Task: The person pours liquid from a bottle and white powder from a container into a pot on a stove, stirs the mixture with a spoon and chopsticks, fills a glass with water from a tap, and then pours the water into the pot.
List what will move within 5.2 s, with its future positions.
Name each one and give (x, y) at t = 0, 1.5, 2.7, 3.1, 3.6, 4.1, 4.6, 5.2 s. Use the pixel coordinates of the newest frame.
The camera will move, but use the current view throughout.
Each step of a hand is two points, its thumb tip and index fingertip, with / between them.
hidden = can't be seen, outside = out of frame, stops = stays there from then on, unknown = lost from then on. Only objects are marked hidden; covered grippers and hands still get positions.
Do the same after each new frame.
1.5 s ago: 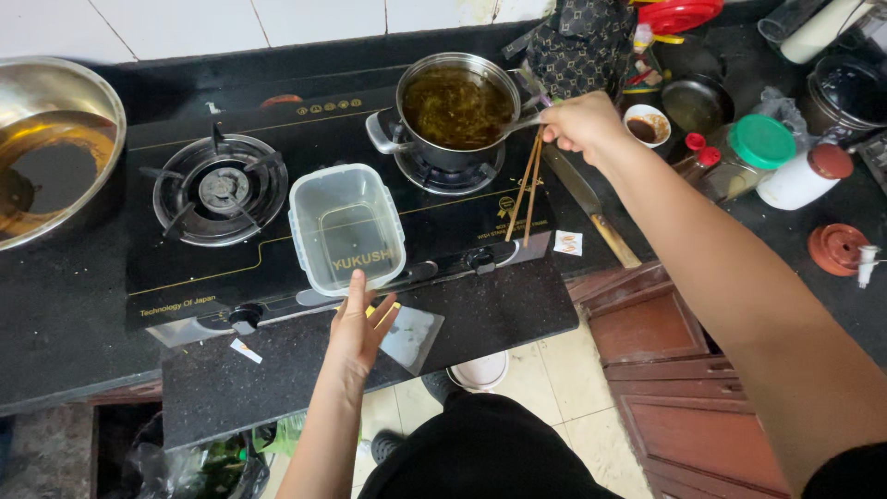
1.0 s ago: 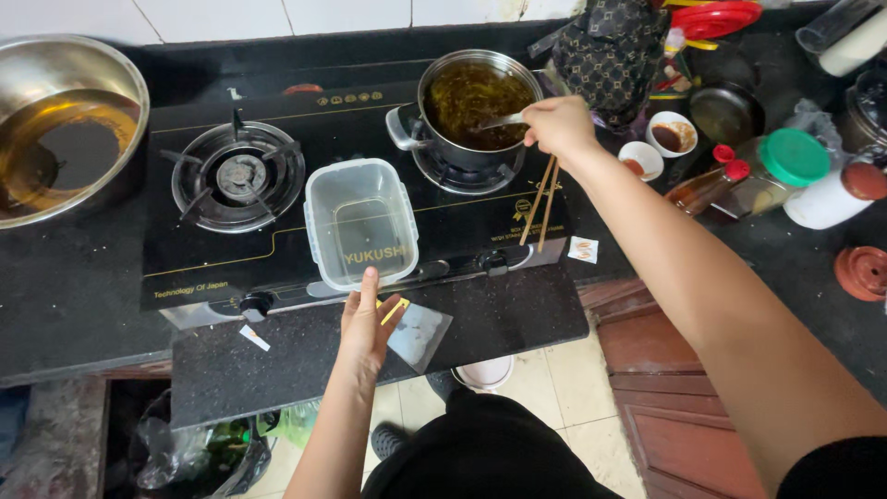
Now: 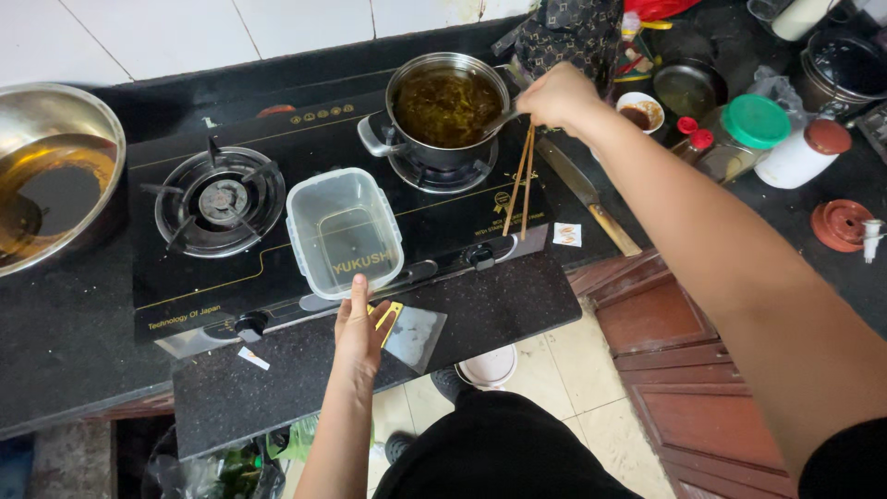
metal ladle: (499, 122) (480, 126) (479, 127) (487, 99) (512, 111) (475, 115) (512, 104) (473, 121)
right hand: (522, 105)/(524, 107) (497, 118)/(498, 114) (497, 115)/(498, 116) (508, 91)/(506, 94) (532, 100)/(533, 96) (493, 108)/(492, 107) (530, 95)/(533, 93) (490, 112)/(489, 112)

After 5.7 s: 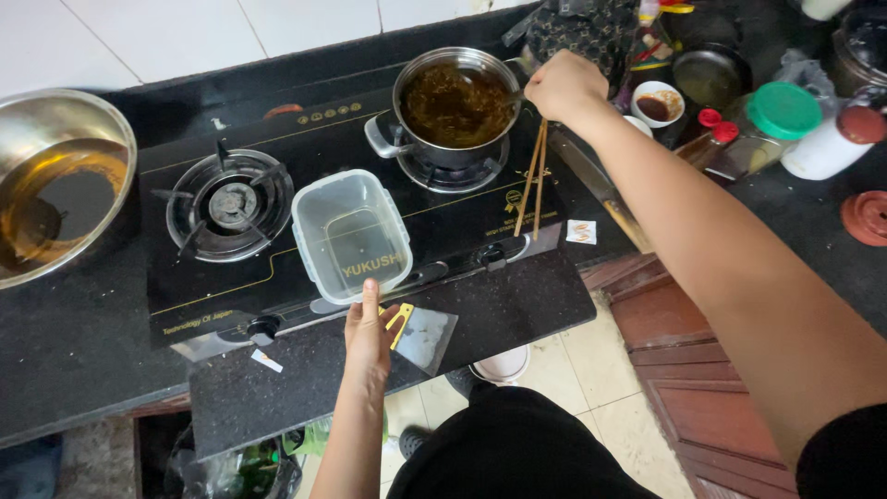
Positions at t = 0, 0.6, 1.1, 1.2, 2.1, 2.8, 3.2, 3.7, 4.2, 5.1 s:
metal ladle: (513, 98) (474, 124) (504, 98) (517, 104) (485, 99) (500, 123) (489, 117) (478, 94) (490, 105) (485, 104)
left hand: (369, 284)/(375, 290) (370, 284)/(374, 290) (368, 285)/(374, 291) (367, 284)/(375, 290) (368, 284)/(373, 292) (370, 283)/(374, 291) (351, 283)/(365, 285) (448, 295)/(435, 262) (440, 267)/(439, 266) (439, 262)/(444, 265)
right hand: (530, 89)/(532, 90) (491, 115)/(491, 116) (523, 90)/(526, 94) (532, 93)/(534, 96) (498, 94)/(499, 102) (522, 103)/(520, 109) (536, 123)/(528, 126) (531, 125)/(523, 110) (519, 119)/(517, 109) (570, 102)/(553, 106)

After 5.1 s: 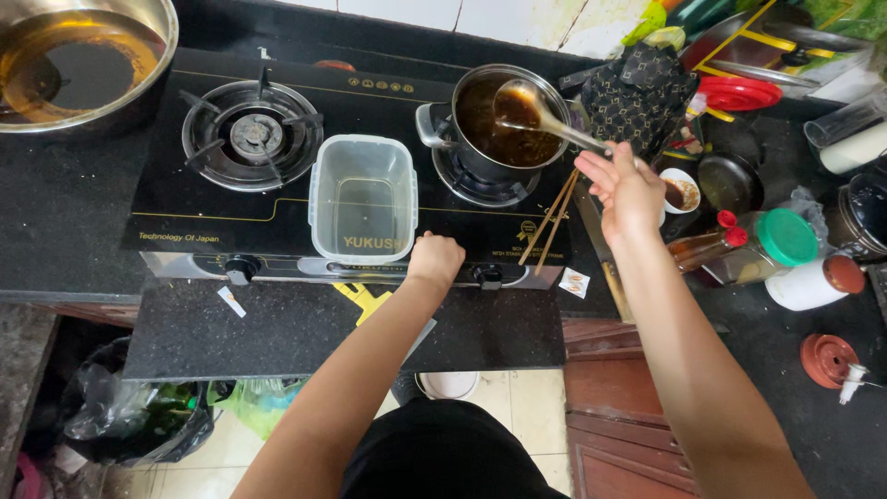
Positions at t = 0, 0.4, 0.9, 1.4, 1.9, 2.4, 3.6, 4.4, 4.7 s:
metal ladle: (546, 122) (544, 112) (537, 113) (563, 137) (531, 121) (561, 127) (556, 121) (536, 134) (543, 116)
right hand: (626, 146)/(606, 146) (584, 145)/(580, 132) (561, 132)/(557, 127) (596, 109)/(590, 120) (563, 105)/(552, 115) (600, 101)/(594, 110) (590, 104)/(584, 111) (557, 126)/(551, 126) (568, 98)/(563, 103)

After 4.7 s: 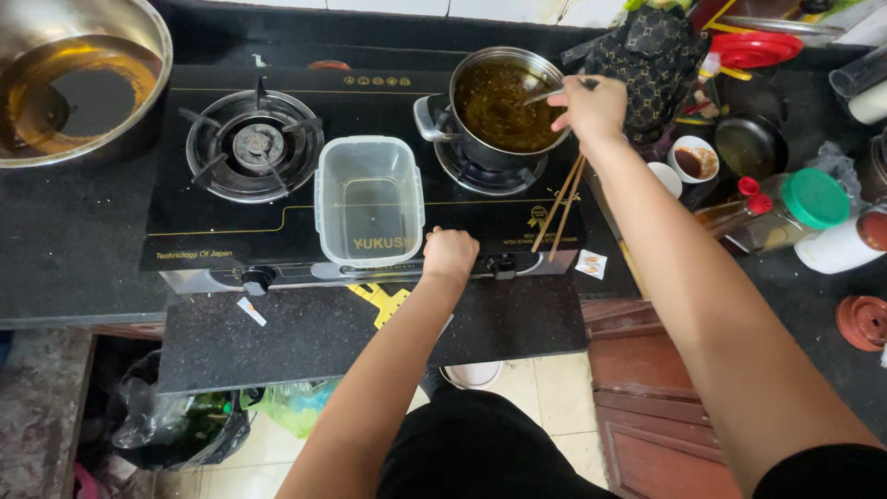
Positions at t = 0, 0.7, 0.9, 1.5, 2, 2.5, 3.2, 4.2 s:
metal ladle: (545, 97) (566, 136) (542, 129) (556, 91) (571, 134) (530, 106) (570, 129) (561, 109)
right hand: (569, 76)/(564, 81) (602, 113)/(599, 123) (570, 111)/(566, 119) (578, 76)/(570, 83) (601, 105)/(597, 118) (552, 86)/(549, 91) (601, 110)/(594, 117) (587, 135)/(580, 125)

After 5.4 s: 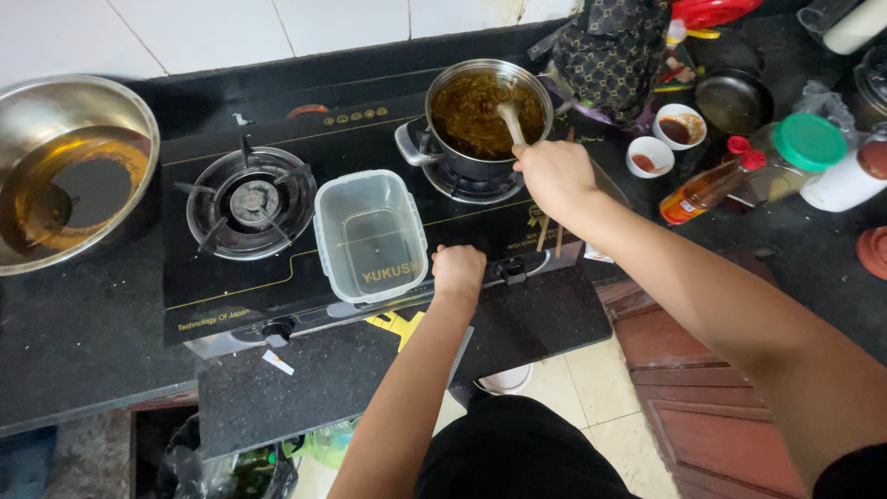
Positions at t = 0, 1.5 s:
right hand: (517, 165)/(521, 157) (524, 135)/(525, 134)

